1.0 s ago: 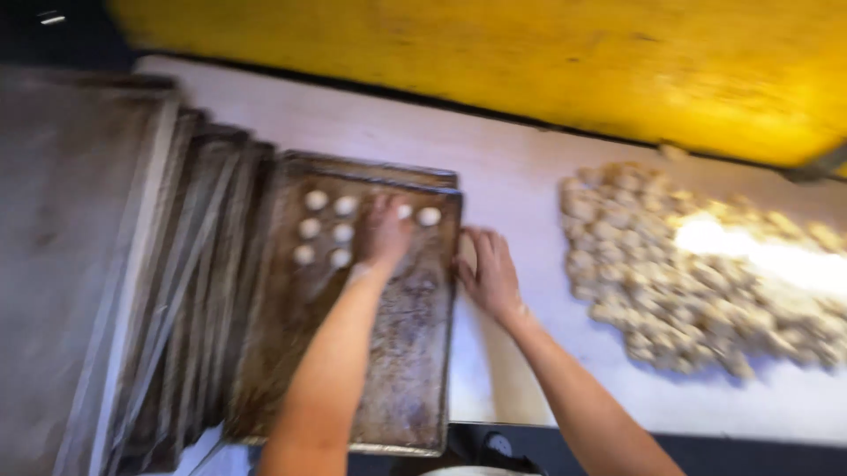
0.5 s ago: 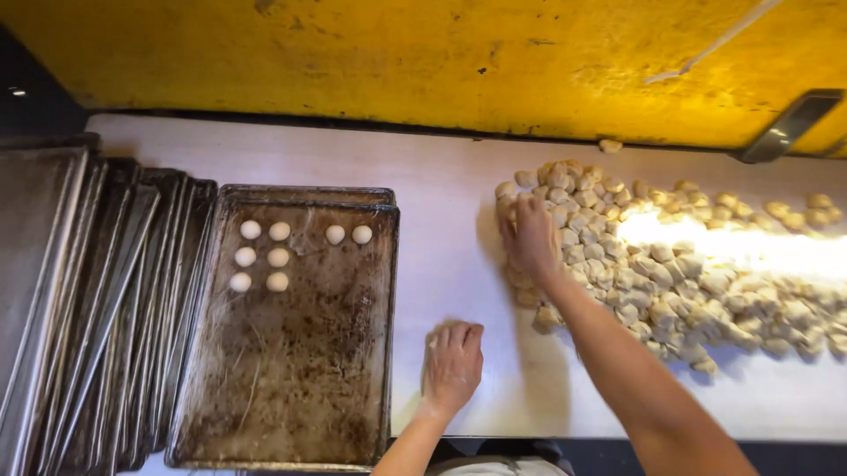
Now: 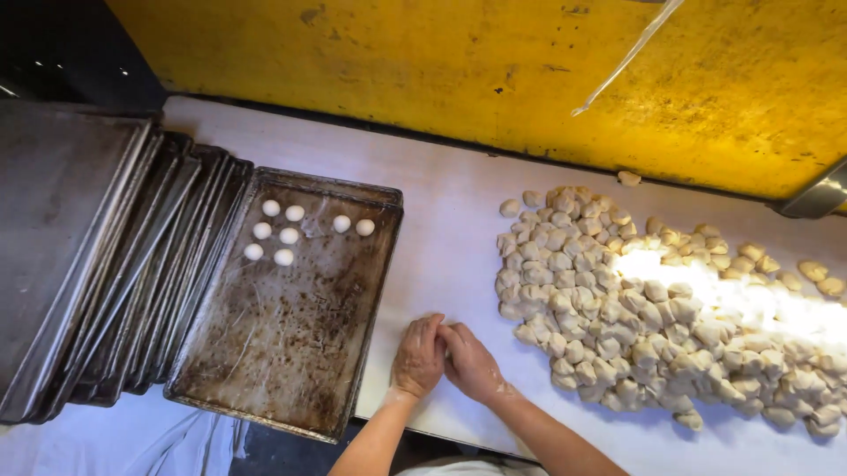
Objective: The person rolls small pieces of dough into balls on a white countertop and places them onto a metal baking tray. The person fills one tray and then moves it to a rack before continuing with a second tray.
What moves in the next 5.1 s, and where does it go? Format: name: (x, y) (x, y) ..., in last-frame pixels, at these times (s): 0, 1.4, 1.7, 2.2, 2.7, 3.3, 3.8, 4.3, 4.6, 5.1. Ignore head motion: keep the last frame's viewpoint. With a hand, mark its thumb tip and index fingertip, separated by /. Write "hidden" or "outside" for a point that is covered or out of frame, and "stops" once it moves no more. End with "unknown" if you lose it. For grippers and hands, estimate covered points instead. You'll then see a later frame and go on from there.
small dough ball: hidden hidden hidden hidden hidden hidden (364, 284) (364, 252) stops
left hand: (439, 333)/(439, 313) (453, 317)/(456, 307) (426, 324)/(429, 313) (433, 325)/(437, 312) (445, 327)/(443, 317) (453, 328)/(454, 323) (341, 268)/(342, 247) (339, 266)/(328, 232) (397, 333)/(397, 315) (421, 332)/(433, 330)
right hand: (446, 353)/(435, 329) (463, 336)/(466, 334) (481, 365)/(484, 363) (477, 355)/(480, 352) (469, 349)/(475, 346) (461, 351)/(462, 346) (373, 299)/(365, 274) (422, 249)/(419, 226) (520, 203)/(517, 196) (457, 371)/(457, 355)

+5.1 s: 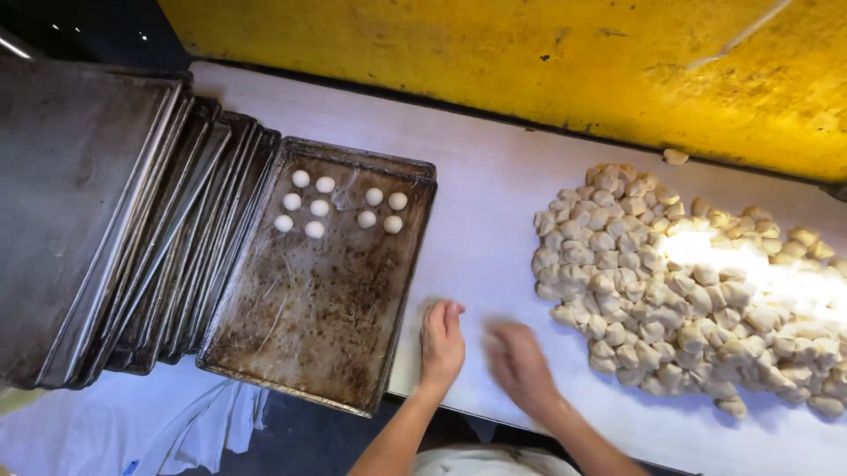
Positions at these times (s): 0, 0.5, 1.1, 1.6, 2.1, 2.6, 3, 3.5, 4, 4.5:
small dough ball: hidden hidden hidden hidden hidden hidden (416, 301) (366, 248) (358, 248) (358, 248)
small dough ball: hidden hidden hidden hidden hidden hidden (471, 348) (386, 253) stops
small dough piece: hidden hidden hidden hidden hidden hidden hidden hidden (637, 231) (564, 345)
left hand: (452, 312)/(464, 311) (451, 340)/(463, 330) (479, 307)/(481, 293) (484, 306)/(482, 294) (492, 308)/(487, 300) (496, 290)/(496, 284) (413, 314)/(420, 298) (365, 254)/(360, 243) (372, 271)/(354, 235) (591, 241)/(571, 230)
right hand: (489, 352)/(489, 336) (507, 359)/(507, 356) (506, 329)/(508, 328) (496, 334)/(499, 331) (496, 342)/(497, 339) (498, 317)/(501, 316) (471, 354)/(472, 330) (390, 262)/(389, 244) (602, 241)/(608, 231) (571, 364)/(567, 351)

